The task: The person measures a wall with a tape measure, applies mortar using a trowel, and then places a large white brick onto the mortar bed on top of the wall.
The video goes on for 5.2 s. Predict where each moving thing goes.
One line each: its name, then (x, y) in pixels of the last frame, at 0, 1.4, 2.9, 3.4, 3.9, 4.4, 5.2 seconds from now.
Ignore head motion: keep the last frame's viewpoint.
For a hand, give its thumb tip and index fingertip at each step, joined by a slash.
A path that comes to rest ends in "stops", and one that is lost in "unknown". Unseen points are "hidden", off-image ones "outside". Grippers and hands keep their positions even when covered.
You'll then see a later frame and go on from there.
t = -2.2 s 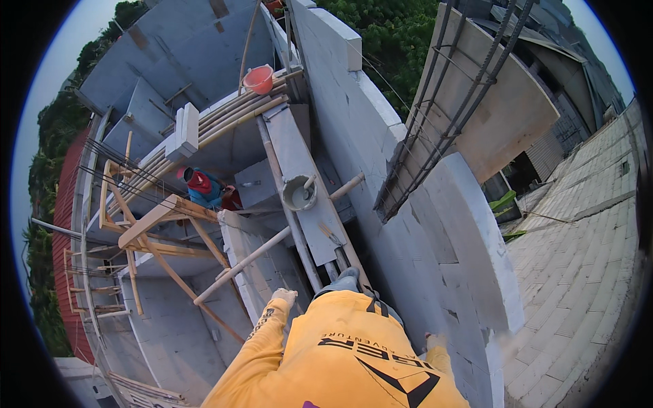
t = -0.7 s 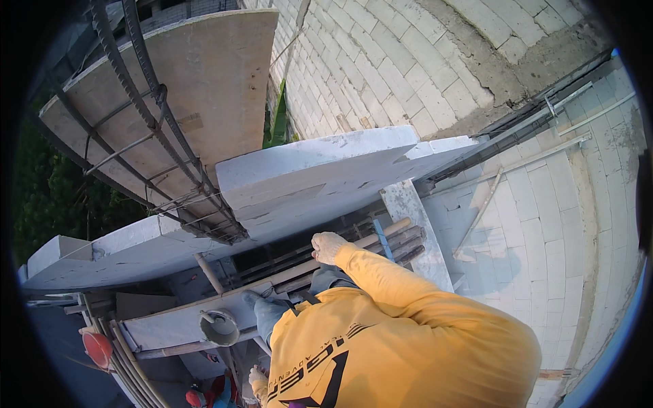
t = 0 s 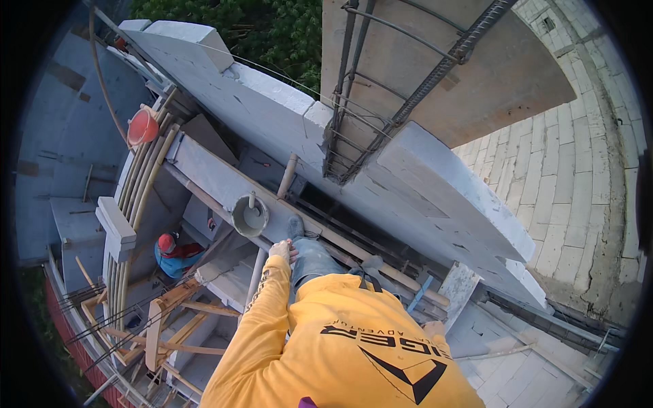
grey mortar bucket: (250, 215) (258, 216) (454, 280) (460, 283) (475, 288) (489, 293) (454, 293)
trowel with wooden handle: (252, 202) (267, 200) (453, 300) (462, 299) (486, 298) (487, 298) (521, 260)
left hand: (286, 237)/(289, 239) (265, 217)/(268, 222) (445, 276)/(449, 257) (446, 278)/(456, 258) (464, 290)/(476, 261) (480, 300)/(484, 275) (448, 311)/(445, 291)
right hand: (425, 322)/(420, 324) (379, 264)/(383, 264) (444, 313)/(451, 298) (462, 316)/(454, 316) (478, 313)/(482, 310) (487, 316)/(486, 314) (520, 278)/(521, 276)

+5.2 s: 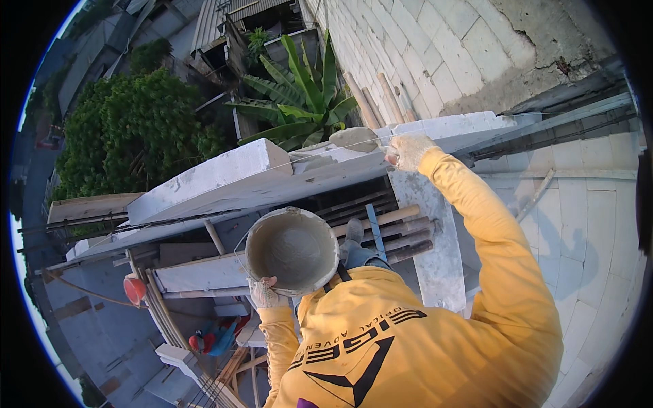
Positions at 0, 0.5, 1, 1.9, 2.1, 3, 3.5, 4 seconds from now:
grey mortar bucket: (292, 251) (276, 266) (290, 249) (318, 228) (327, 220) (313, 230) (308, 242) (312, 237)
trowel with wooden handle: (363, 141) (422, 132) (456, 128) (388, 214) (358, 215) (381, 148) (452, 137) (472, 130)
left hand: (273, 281)/(258, 264) (258, 297)/(244, 281) (265, 282)/(253, 261) (291, 248)/(282, 225) (298, 233)/(293, 208) (286, 250)/(279, 226) (283, 268)/(273, 245) (286, 263)/(276, 239)
right hand: (392, 157)/(400, 151) (452, 154)/(450, 145) (460, 164)/(466, 149) (399, 242)/(405, 231) (369, 249)/(375, 241) (408, 174)/(409, 164) (465, 167)/(466, 156) (472, 158)/(479, 148)

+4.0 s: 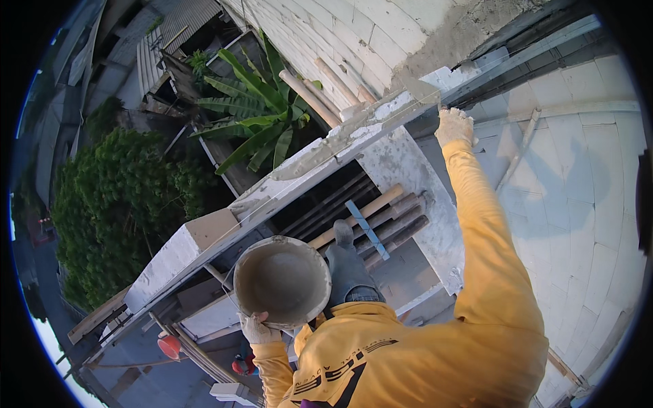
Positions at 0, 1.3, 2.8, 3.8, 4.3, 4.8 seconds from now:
grey mortar bucket: (282, 282) (277, 279) (315, 243) (286, 275) (289, 274) (293, 277)
trowel with wooden handle: (428, 97) (285, 284) (323, 263) (429, 95) (442, 95) (421, 146)
left hand: (264, 316)/(249, 294) (256, 293)/(244, 272) (289, 267)/(274, 241) (268, 305)/(250, 283) (271, 309)/(254, 289) (276, 308)/(261, 293)
right hand: (438, 131)/(443, 116) (308, 298)/(322, 296) (347, 273)/(357, 272) (416, 94)/(410, 96) (423, 107)/(425, 108) (412, 184)/(420, 169)

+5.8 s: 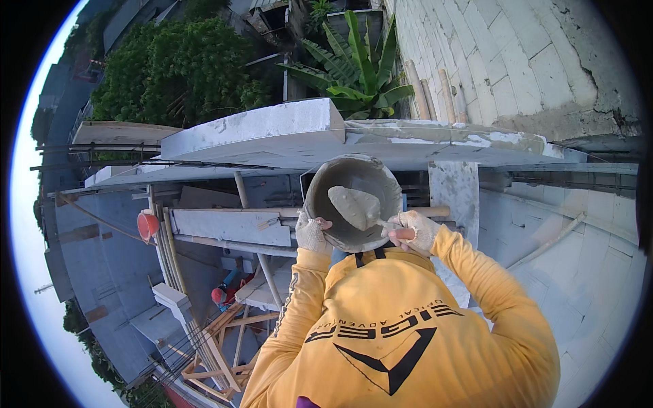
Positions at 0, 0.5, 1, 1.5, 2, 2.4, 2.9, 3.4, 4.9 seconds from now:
grey mortar bucket: (353, 203) (300, 235) (283, 232) (299, 221) (292, 223) (331, 215) (387, 239) (451, 209) hidden
trowel with wooden handle: (363, 211) (339, 131) (337, 145) (346, 140) (341, 166) (348, 228) (399, 181) (453, 209) hidden
left hand: (327, 222)/(318, 200) (273, 251)/(266, 232) (257, 250)/(252, 229) (267, 235)/(262, 221) (263, 235)/(260, 218) (297, 222)/(301, 200) (367, 225)/(377, 200) (404, 231)/(404, 189) (320, 288)/(314, 284)
right hand: (393, 233)/(388, 235) (332, 172)/(340, 159) (327, 183)/(337, 173) (334, 183)/(343, 175) (333, 210)/(340, 197) (359, 252)/(366, 236) (390, 215)/(387, 191) (449, 236)/(450, 228) (440, 208)/(438, 204)

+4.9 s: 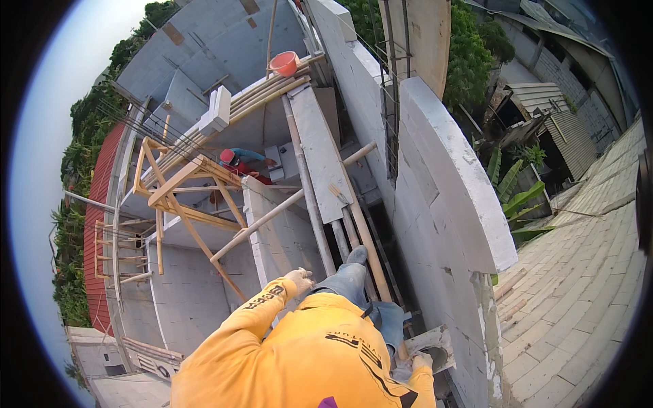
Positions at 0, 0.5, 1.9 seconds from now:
left hand: (308, 284)/(308, 275) (285, 260)/(285, 257) (260, 192)/(262, 195)
right hand: (417, 355)/(419, 351) (443, 279)/(443, 273) (340, 96)/(341, 95)

